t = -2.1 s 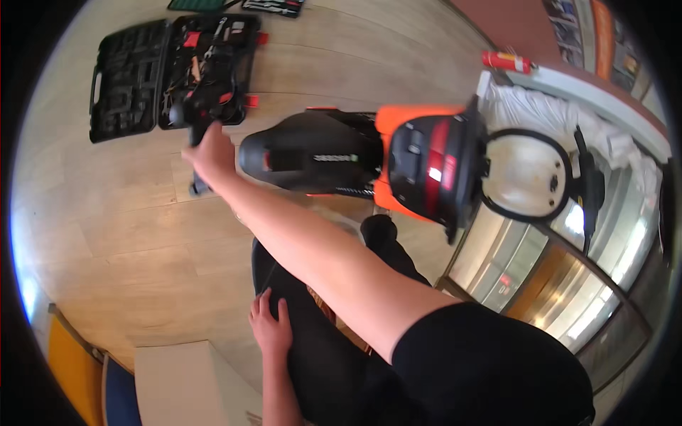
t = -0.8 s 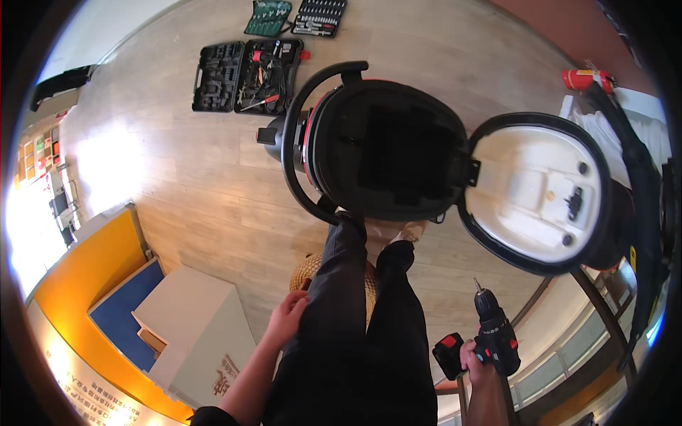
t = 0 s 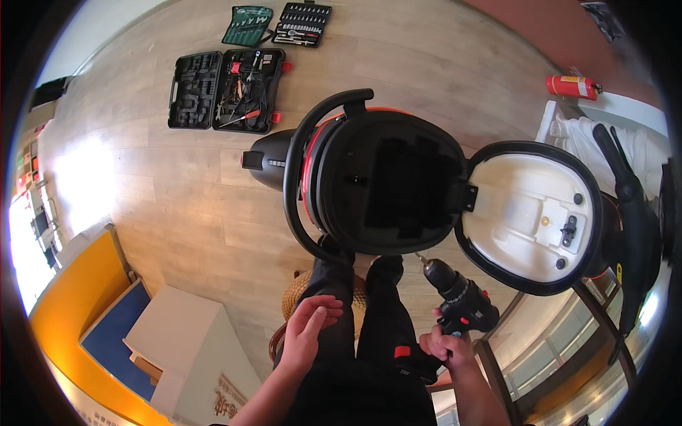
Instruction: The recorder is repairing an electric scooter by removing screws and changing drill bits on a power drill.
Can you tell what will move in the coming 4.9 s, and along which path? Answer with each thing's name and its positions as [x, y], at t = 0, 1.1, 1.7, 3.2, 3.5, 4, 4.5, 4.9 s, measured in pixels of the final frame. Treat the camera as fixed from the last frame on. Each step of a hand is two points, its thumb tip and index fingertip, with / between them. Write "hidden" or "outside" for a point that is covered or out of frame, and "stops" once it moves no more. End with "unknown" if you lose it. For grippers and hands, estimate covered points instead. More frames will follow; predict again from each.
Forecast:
black and red cordless drill: [458, 309] [503, 362] [521, 350] [519, 350] [514, 348] [520, 348] [533, 348] [523, 349]
black scooter seat with white underside: [529, 217] [529, 217] [539, 219] [414, 183] [415, 189] [427, 196] stops
left hand: [321, 308]/[332, 299] [409, 352]/[413, 342] [536, 283]/[533, 266] [337, 210]/[322, 208] [338, 203]/[323, 220] [323, 221]/[322, 214] [488, 355]/[486, 334] [355, 382]/[352, 350]
right hand: [442, 340]/[434, 310] [485, 379]/[487, 359] [510, 363]/[512, 345] [506, 365]/[510, 345] [501, 362]/[503, 348] [507, 363]/[509, 352] [520, 367]/[536, 345] [506, 373]/[519, 353]

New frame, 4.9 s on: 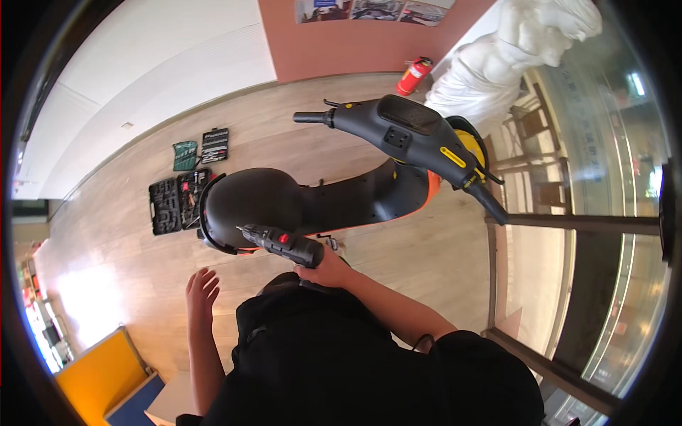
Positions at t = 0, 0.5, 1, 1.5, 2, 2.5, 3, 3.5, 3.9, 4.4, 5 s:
black and red cordless drill: [288, 246] [298, 226] [424, 284] [436, 294] [424, 276] [422, 275] [421, 299] [472, 283] [489, 275] [512, 262] [512, 249]
left hand: [198, 273]/[206, 269] [247, 296]/[252, 289] [271, 237]/[278, 234] [345, 420]/[384, 387] outside [292, 356]/[288, 346] [318, 329]/[320, 324] [349, 334]/[345, 322] [416, 347]/[403, 345] [460, 175]/[449, 182] [462, 179]/[456, 182]
right hand: [297, 272]/[293, 252] [301, 258]/[296, 244] [399, 301]/[403, 296] [421, 308]/[423, 302] [414, 292]/[414, 281] [412, 291]/[412, 283] [419, 316]/[419, 309] [469, 298]/[471, 283] [485, 285]/[486, 274] [503, 274]/[502, 263] [504, 265]/[502, 251]

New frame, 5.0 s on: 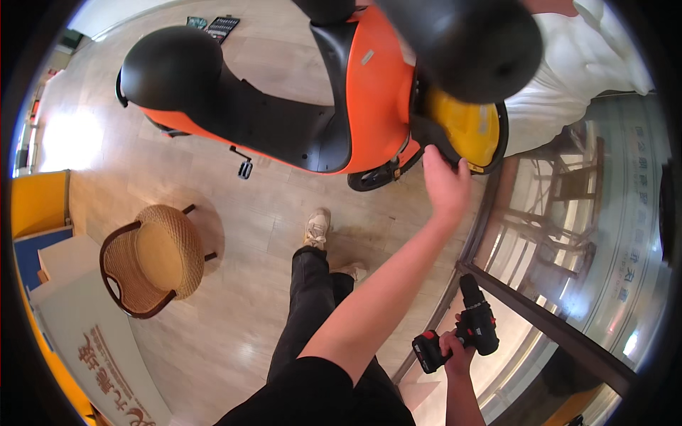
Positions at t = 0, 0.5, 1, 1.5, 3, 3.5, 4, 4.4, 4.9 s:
black and red cordless drill: [474, 322] [443, 315] [449, 256] [441, 236] [416, 235] [412, 227] [406, 247] [422, 319] [391, 283]
left hand: [456, 158]/[443, 155] [433, 162]/[425, 161] [433, 158]/[445, 142] [433, 155]/[444, 143] [431, 158]/[444, 145] [431, 155]/[443, 142] [426, 157]/[445, 144] [335, 298]/[349, 259] [218, 335]/[219, 335]
right hand: [448, 338]/[458, 315] [427, 321]/[429, 322] [431, 267]/[433, 242] [422, 244]/[424, 221] [398, 234]/[403, 230] [404, 224]/[410, 214] [385, 242]/[393, 236] [407, 329]/[411, 321] [401, 324]/[401, 322]

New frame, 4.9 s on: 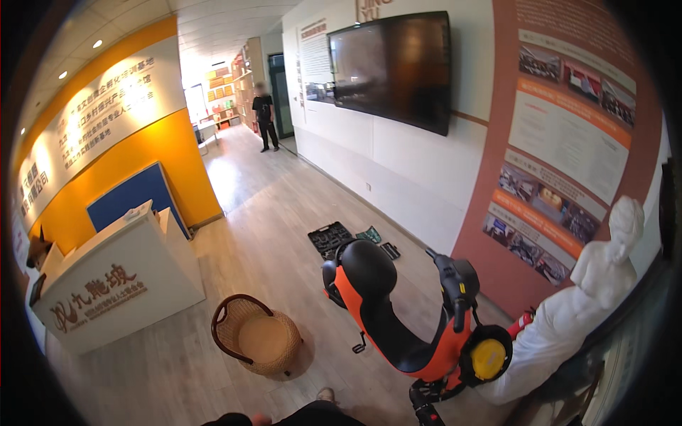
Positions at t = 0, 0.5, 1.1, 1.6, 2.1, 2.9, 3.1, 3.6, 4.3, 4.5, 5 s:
black and red cordless drill: [425, 407] [368, 352] [368, 312] [302, 235] [310, 225] [332, 230] [335, 239] [337, 242] stops
left hand: [270, 404]/[265, 405] [261, 396]/[265, 398] [261, 345]/[262, 349] [285, 245]/[289, 245] [290, 221]/[295, 221] [271, 239]/[270, 243] [311, 253]/[309, 255] [326, 259]/[327, 259] [328, 263]/[330, 263] stops
right hand: outside [356, 363]/[355, 354] [355, 323]/[355, 321] [296, 243]/[301, 238] [300, 227]/[303, 228] [324, 229]/[328, 231] [326, 237]/[330, 240] [330, 241]/[334, 245] stops

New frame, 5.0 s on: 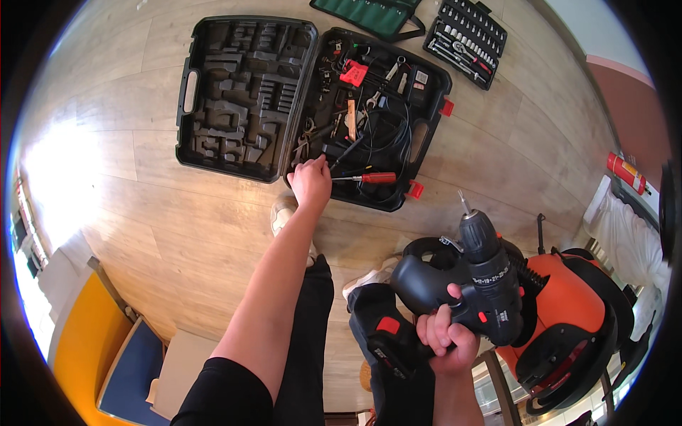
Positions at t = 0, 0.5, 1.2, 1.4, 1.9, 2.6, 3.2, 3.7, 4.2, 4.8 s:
black and red cordless drill: [485, 294] [486, 296] [487, 294] [488, 293] [437, 306] outside outside outside [435, 365] [444, 366]
small metal drill bit: hidden hidden hidden hidden [290, 270] outside outside [208, 360] hidden hidden
left hand: [324, 164]/[322, 156] [325, 160]/[322, 156] [339, 161]/[325, 158] [338, 161]/[330, 162] [289, 271]/[281, 267] outside outside [206, 367]/[188, 351] [254, 259]/[256, 255] [233, 273]/[236, 272]
right hand: [451, 329]/[450, 283] [452, 330]/[452, 284] [453, 328]/[453, 283] [453, 327]/[453, 282] [434, 338]/[409, 313] outside outside outside [431, 402]/[407, 391] [430, 406]/[416, 376]

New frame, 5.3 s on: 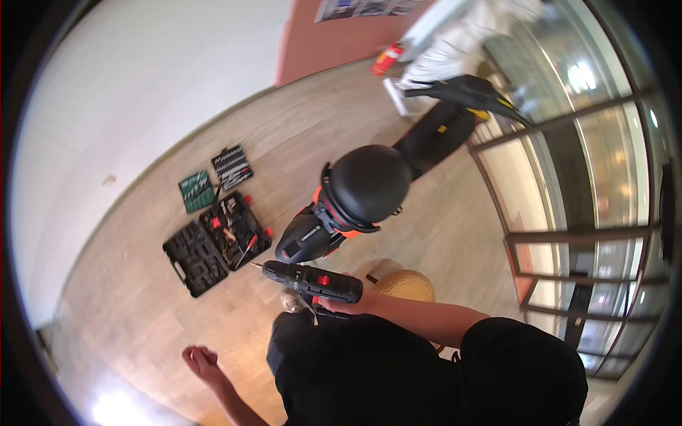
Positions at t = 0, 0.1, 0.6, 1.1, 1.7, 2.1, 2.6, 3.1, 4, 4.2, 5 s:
black and red cordless drill: [317, 284] [333, 286] [451, 302] [482, 269] [513, 259] [526, 207] [510, 171] [480, 156] [472, 149] stops
left hand: [193, 346]/[195, 346] [194, 325]/[196, 324] [291, 307]/[294, 310] [400, 243]/[402, 243] [361, 235]/[358, 232] [400, 218]/[397, 224] [488, 156]/[486, 156] [477, 127]/[479, 118] [476, 124]/[478, 118] stops
right hand: [320, 302]/[318, 296] [331, 305]/[330, 299] [435, 312]/[434, 318] [474, 277]/[474, 268] [507, 261]/[505, 253] [521, 210]/[517, 204] [510, 177]/[510, 175] [479, 159]/[479, 159] [470, 153]/[470, 151] stops

